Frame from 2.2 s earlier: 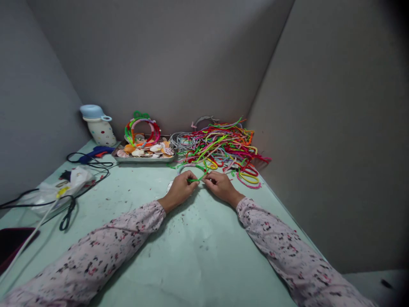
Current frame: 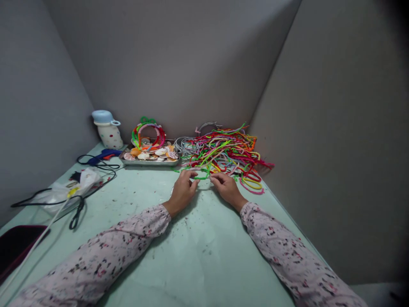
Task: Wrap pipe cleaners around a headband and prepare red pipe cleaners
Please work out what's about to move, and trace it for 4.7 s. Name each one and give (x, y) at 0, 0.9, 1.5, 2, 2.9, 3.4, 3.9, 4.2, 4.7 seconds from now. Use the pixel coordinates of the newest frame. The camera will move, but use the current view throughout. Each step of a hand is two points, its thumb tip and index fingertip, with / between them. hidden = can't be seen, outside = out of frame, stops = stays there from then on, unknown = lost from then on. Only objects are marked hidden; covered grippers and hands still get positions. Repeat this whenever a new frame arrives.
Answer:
left hand: (197, 180)/(198, 176) (200, 183)/(199, 183) (200, 183)/(199, 182) (200, 184)/(205, 184) stops

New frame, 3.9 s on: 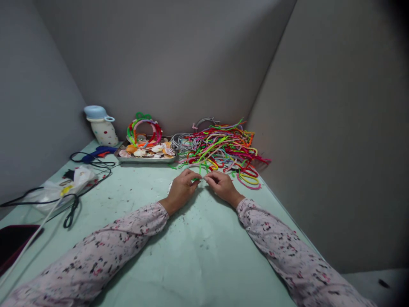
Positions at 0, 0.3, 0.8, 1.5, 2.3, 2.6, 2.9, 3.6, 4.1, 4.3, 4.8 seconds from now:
green pipe cleaner: (199, 171) (199, 172) (199, 173) (199, 177) (200, 181) stops

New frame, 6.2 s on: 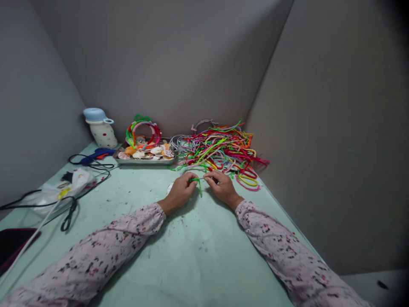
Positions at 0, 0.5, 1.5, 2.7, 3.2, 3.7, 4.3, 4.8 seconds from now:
green pipe cleaner: (200, 186) (199, 186) (199, 188) (201, 188) (201, 183) (199, 180) (197, 177) (199, 175)

